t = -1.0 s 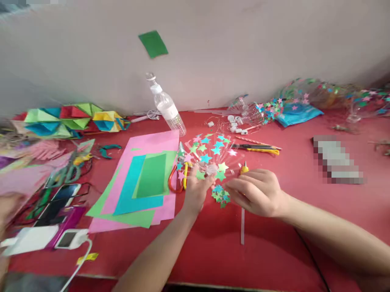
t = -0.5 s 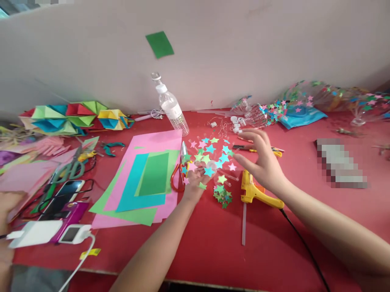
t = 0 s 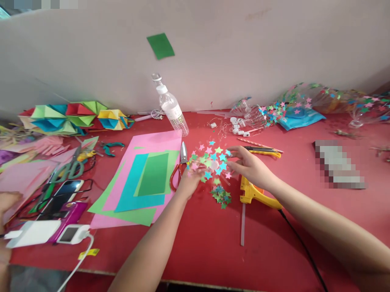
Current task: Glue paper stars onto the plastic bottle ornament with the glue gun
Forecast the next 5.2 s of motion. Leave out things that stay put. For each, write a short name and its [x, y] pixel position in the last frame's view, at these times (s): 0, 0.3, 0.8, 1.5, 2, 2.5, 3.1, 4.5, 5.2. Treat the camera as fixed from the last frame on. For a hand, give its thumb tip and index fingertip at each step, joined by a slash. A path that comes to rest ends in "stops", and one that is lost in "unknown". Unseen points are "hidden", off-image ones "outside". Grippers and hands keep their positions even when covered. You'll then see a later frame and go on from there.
yellow glue gun: [250, 190] [250, 190] [250, 190] [250, 190] [250, 190] [250, 190] [250, 190] [246, 190] [243, 194]
blue paper star: hidden hidden hidden hidden [217, 191] [218, 189] [223, 192] [204, 174] [205, 176]
left hand: [208, 170]/[204, 163] [204, 169]/[200, 158] [196, 171]/[196, 159] [210, 184]/[205, 192] [213, 194]/[214, 193] [220, 193]/[219, 198] [224, 189]/[221, 201] [200, 178]/[202, 184] [202, 179]/[203, 189]
right hand: [227, 163]/[228, 153] [227, 160]/[228, 154] [230, 158]/[232, 150] [232, 196]/[233, 201] [221, 191]/[224, 195] [225, 187]/[227, 191] [228, 195]/[229, 198] [238, 206]/[243, 201] [235, 207]/[248, 209]

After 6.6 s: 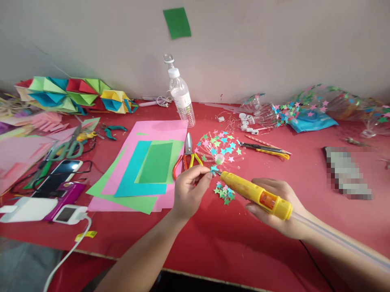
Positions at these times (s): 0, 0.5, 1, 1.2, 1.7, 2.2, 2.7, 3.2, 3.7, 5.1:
yellow glue gun: [256, 194] [269, 187] [252, 177] [252, 178] [256, 162] stops
blue paper star: [214, 170] [218, 180] [235, 187] [233, 185] [231, 176] [227, 176] [226, 176] [226, 175] [230, 178] [219, 183]
left hand: [210, 172]/[211, 183] [211, 183]/[217, 187] [232, 188]/[232, 197] [230, 186]/[229, 194] [221, 180]/[221, 185] [218, 180]/[224, 170] [218, 178]/[221, 167] [217, 175]/[217, 162] [218, 177]/[218, 166] [212, 188]/[215, 181]
right hand: [245, 203]/[259, 208] [264, 190]/[264, 189] [260, 184]/[262, 181] [251, 184]/[253, 182] [236, 178]/[237, 182] [232, 175]/[235, 181] [231, 175]/[233, 180] [231, 174]/[232, 180] [235, 179]/[237, 184] [224, 188]/[225, 189]

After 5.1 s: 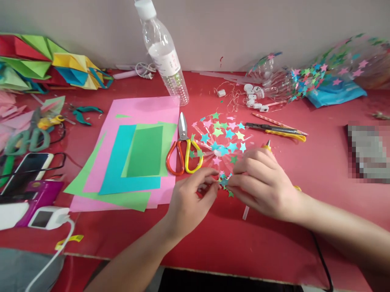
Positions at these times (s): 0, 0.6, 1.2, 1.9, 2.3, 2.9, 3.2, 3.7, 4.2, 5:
blue paper star: [223, 177] [221, 181] [224, 180] [222, 176] [222, 172] [224, 157] [223, 159] [219, 163] [224, 166] [230, 169]
left hand: [215, 183]/[218, 175] [219, 186]/[224, 176] [219, 185]/[226, 179] [221, 180]/[224, 178] [224, 175]/[223, 173] [224, 158]/[221, 161] [224, 161]/[219, 160] [221, 164]/[217, 168] [226, 167]/[221, 171] [228, 173]/[233, 173]
right hand: [231, 185]/[232, 186] [228, 182]/[229, 181] [229, 181]/[229, 180] [227, 178]/[229, 179] [229, 173]/[231, 174] [248, 159]/[246, 163] [252, 159]/[249, 164] [244, 169]/[242, 170] [246, 167]/[245, 171] [238, 169]/[236, 172]

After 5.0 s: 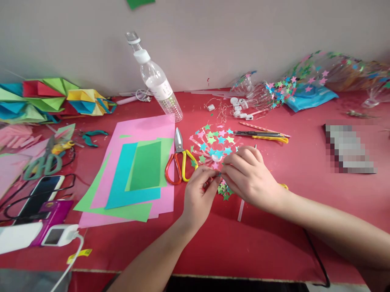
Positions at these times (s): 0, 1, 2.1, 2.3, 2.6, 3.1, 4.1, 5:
blue paper star: [219, 174] [224, 178] [224, 170] [223, 168] [230, 166] [241, 167] [232, 173] [239, 173]
left hand: [218, 177]/[222, 177] [203, 179]/[204, 186] [216, 170]/[210, 160] [220, 166]/[210, 153] [224, 161]/[217, 154] [224, 166]/[217, 165] [219, 166]/[214, 166] [225, 170]/[222, 168]
right hand: [225, 172]/[225, 176] [229, 176]/[227, 177] [229, 173]/[227, 173] [229, 172]/[226, 170] [231, 168]/[228, 165] [239, 166]/[235, 162] [244, 152]/[242, 136] [235, 173]/[233, 170]

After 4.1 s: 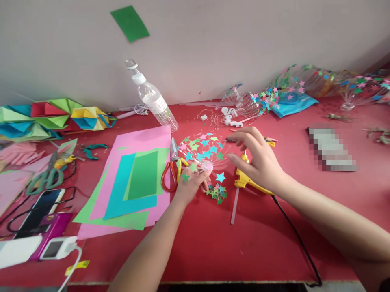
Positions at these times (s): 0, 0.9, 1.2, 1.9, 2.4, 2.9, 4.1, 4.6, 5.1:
plastic bottle ornament with paper stars: [204, 157] [205, 158] [207, 158] [209, 159] [203, 157] [204, 159] [213, 160] stops
blue paper star: [221, 177] [219, 175] [218, 171] [220, 173] [216, 174] [218, 183] [237, 174] stops
left hand: [211, 171]/[207, 171] [216, 175]/[214, 173] [218, 176]/[214, 180] [219, 177]/[215, 177] [212, 172]/[210, 173] [213, 172]/[207, 176] [178, 155]/[174, 159] [222, 200]/[218, 204] [215, 196]/[218, 186]
right hand: [228, 157]/[226, 143] [222, 176]/[219, 173] [222, 173]/[220, 172] [224, 171]/[223, 175] [225, 174]/[225, 161] [228, 157]/[223, 145] [237, 149]/[232, 149] [240, 193]/[245, 197] [238, 187]/[238, 189]

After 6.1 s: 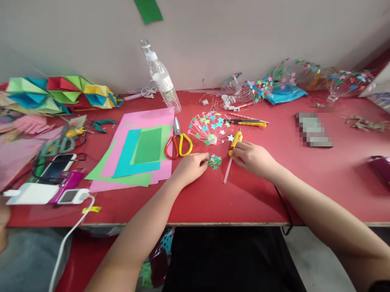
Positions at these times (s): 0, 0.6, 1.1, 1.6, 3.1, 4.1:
yellow glue gun: [236, 143] [238, 147] [259, 135] [247, 167] [250, 160] [249, 161]
green paper star: [209, 161] [237, 160] [227, 155] hidden [216, 148] [216, 147]
left hand: [207, 162]/[209, 165] [234, 162]/[236, 165] [227, 157]/[223, 157] [240, 165]/[233, 167] [218, 148]/[215, 154] [218, 148]/[215, 154]
right hand: [233, 156]/[234, 158] [250, 159]/[247, 151] [255, 147]/[258, 146] [241, 170]/[239, 167] [242, 167]/[251, 174] [240, 168]/[252, 174]

